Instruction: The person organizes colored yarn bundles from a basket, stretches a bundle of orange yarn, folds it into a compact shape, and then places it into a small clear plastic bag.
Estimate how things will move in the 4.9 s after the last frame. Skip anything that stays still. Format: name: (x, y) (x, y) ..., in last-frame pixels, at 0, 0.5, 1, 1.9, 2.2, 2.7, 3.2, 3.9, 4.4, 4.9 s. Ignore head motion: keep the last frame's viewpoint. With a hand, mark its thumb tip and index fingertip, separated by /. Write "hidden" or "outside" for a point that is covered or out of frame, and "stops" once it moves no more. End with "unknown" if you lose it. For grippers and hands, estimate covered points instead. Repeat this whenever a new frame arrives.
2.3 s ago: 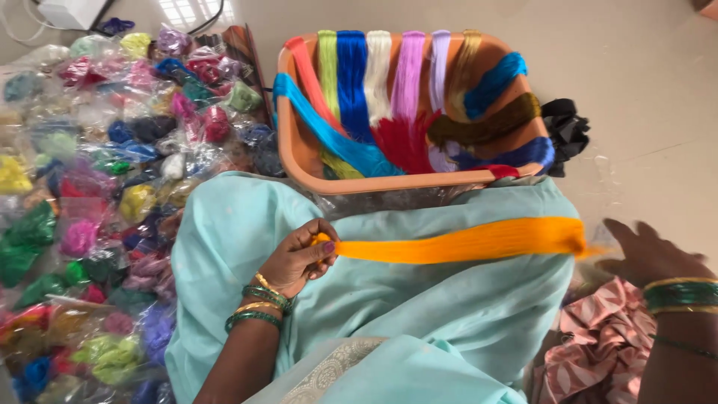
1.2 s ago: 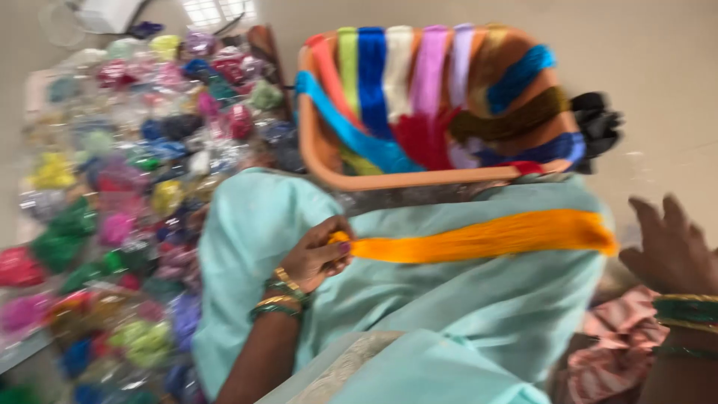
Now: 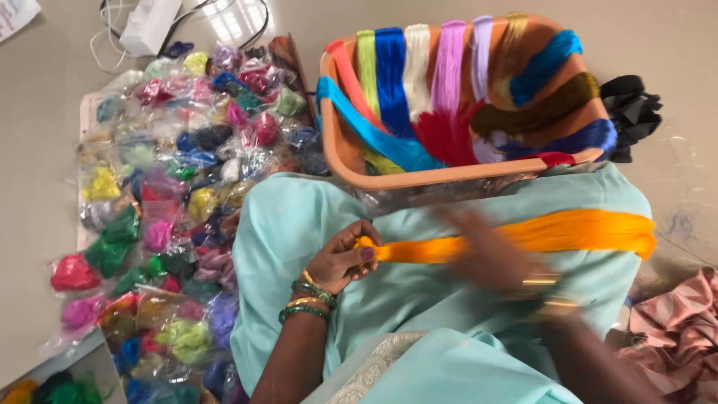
orange yarn bundle: (518, 236) (512, 234) (528, 239) (493, 248) (525, 223) (501, 246) (472, 222) (501, 250) (498, 237) (506, 237)
left hand: (368, 251)/(371, 244) (367, 249)/(368, 246) (376, 256)/(379, 249) (362, 252)/(363, 245) (350, 251)/(355, 242) (367, 260)/(370, 253) (358, 261)/(365, 251) (376, 263)/(380, 254) (374, 262)/(382, 252) (374, 253)/(382, 244)
right hand: (455, 258)/(439, 206) (656, 224)/(624, 194) (452, 235)/(436, 200) (529, 225)/(518, 181) (454, 229)/(436, 213) (669, 233)/(647, 193) (500, 222)/(485, 206) (541, 255)/(536, 188) (609, 218)/(601, 199) unknown

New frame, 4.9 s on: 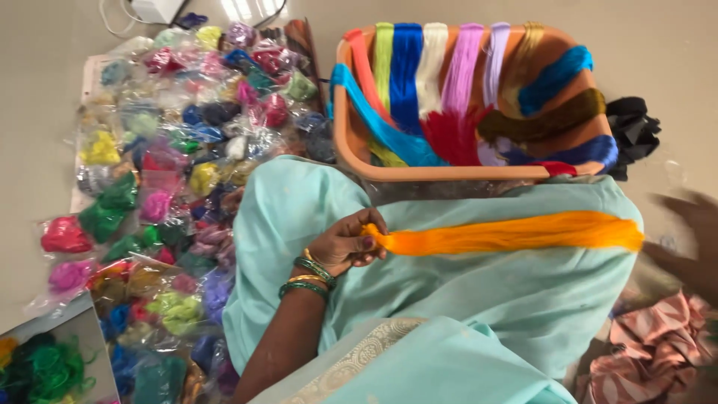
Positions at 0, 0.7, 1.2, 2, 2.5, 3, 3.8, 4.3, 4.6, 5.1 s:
orange yarn bundle: (505, 235) (525, 248) (517, 254) (501, 256) (504, 239) (477, 253) (505, 256) (487, 244) (521, 251) (531, 245)
left hand: (374, 239)/(381, 232) (376, 241)/(382, 236) (377, 246)/(383, 239) (383, 245)/(390, 242) (357, 242)/(365, 239) (363, 247)/(372, 242) (365, 250)/(373, 245) (356, 245)/(361, 239) (374, 247)/(379, 242) (390, 255)/(393, 246)

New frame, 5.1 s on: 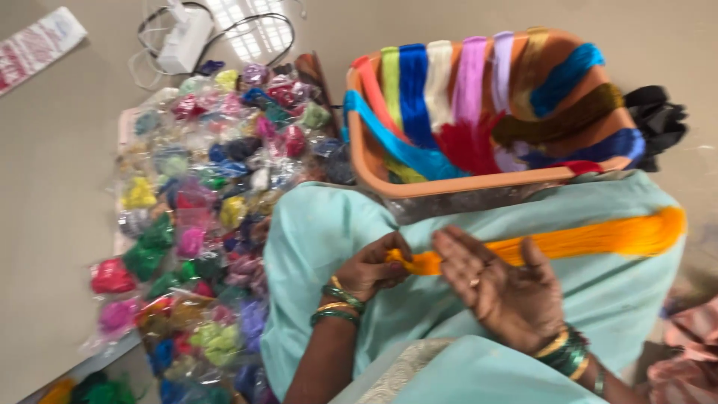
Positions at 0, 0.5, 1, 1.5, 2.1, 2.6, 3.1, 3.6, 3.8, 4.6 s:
orange yarn bundle: (544, 245) (530, 264) (518, 264) (527, 250) (510, 257) (515, 257) (523, 250) (527, 251) (510, 254) (515, 259)
left hand: (401, 268)/(404, 258) (390, 279)/(399, 271) (378, 274)/(382, 267) (380, 264)/(386, 259) (387, 267)/(390, 261) (369, 266)/(375, 261) (375, 267)/(383, 259) (376, 269)/(382, 263) (376, 268)/(384, 261) (373, 258)/(381, 253)
right hand: (530, 239)/(448, 230) (448, 294)/(429, 261) (693, 254)/(685, 235) (458, 278)/(448, 261) (515, 259)/(513, 208) (625, 262)/(594, 239) (431, 283)/(418, 219) (709, 238)/(673, 206) (565, 245)/(547, 195) (675, 263)/(667, 220)

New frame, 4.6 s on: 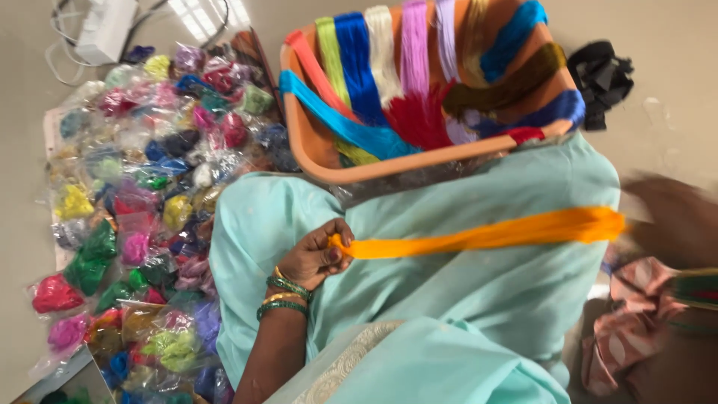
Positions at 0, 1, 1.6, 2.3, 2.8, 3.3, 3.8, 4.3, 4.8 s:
orange yarn bundle: (477, 238) (474, 224) (479, 231) (432, 221) (469, 235) (413, 244) (398, 256) (433, 262) (399, 247)
left hand: (336, 250)/(346, 244) (340, 251)/(347, 243) (337, 258)/(344, 251) (333, 255)/(343, 246) (339, 260)/(346, 251) (295, 278)/(295, 268) (266, 279)/(272, 268) (439, 288)/(443, 179) (398, 216)/(413, 225)
right hand: (627, 227)/(619, 186) (568, 208)/(565, 152) (605, 214)/(580, 199) (462, 223)/(438, 208) (607, 224)/(601, 168) (464, 245)/(448, 231) (506, 253)/(502, 239) (498, 277)/(479, 249) (459, 290)/(450, 281)

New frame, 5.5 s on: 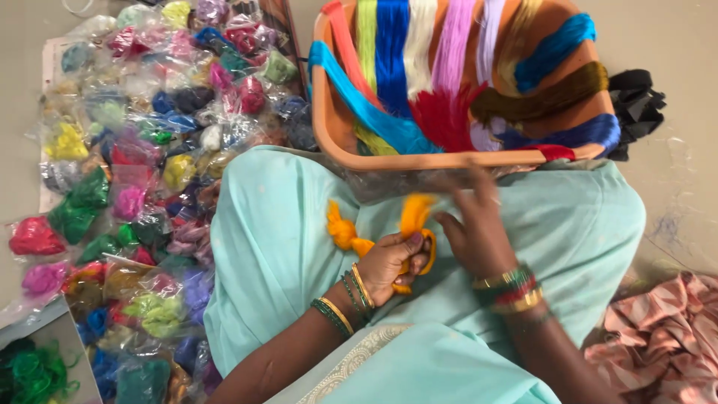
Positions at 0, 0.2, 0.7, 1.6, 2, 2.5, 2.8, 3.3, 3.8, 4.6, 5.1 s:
orange yarn bundle: (408, 230) (403, 226) (409, 239) (409, 234) (396, 237) (399, 248) (410, 250) (414, 262) (411, 264) (419, 268) (418, 264)
left hand: (421, 236)/(429, 251) (414, 233)/(421, 246) (420, 248)/(433, 256) (425, 250)/(432, 233) (413, 262)/(402, 238) (410, 257)/(408, 228) (405, 257)/(412, 241) (409, 252)/(406, 252) (414, 253)/(407, 249) (416, 250)/(428, 257) (422, 263)/(433, 264)
right hand: (431, 225)/(433, 206) (459, 231)/(460, 212) (433, 264)/(434, 255) (426, 268)/(426, 231) (422, 272)/(401, 240) (423, 264)/(406, 237) (425, 255)/(416, 239) (426, 261)/(426, 247) (428, 259)/(426, 254) (439, 266)/(435, 249) (439, 258)/(433, 244)

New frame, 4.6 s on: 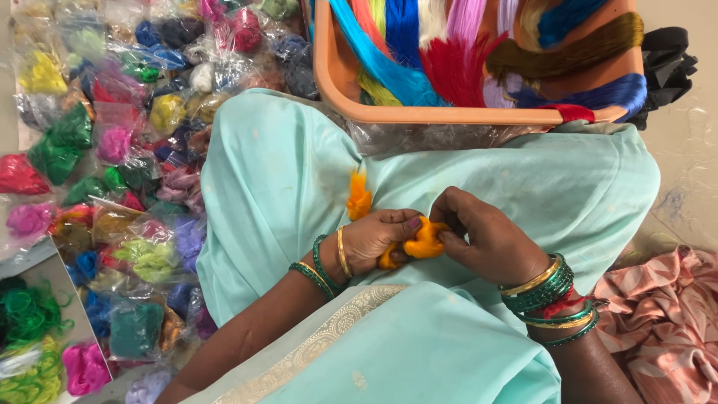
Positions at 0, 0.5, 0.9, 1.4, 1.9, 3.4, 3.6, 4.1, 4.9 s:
orange yarn bundle: (420, 240) (419, 235) (423, 229) (423, 225) (439, 225) (425, 186) (437, 202) (449, 204) (484, 199)
left hand: (417, 221)/(429, 229) (423, 236)/(435, 236) (415, 212)/(432, 221) (416, 212)/(429, 219) (428, 232)/(425, 227) (351, 149)/(363, 110) (337, 192)/(339, 184) (335, 204)/(334, 190) (394, 230)/(397, 241)
right hand: (441, 240)/(438, 222) (441, 231)/(437, 216) (445, 224)/(432, 209) (447, 230)/(444, 212) (483, 230)/(481, 215) (490, 219)/(479, 179) (519, 215)/(523, 197) (530, 230)/(539, 212) (604, 215)/(561, 186)

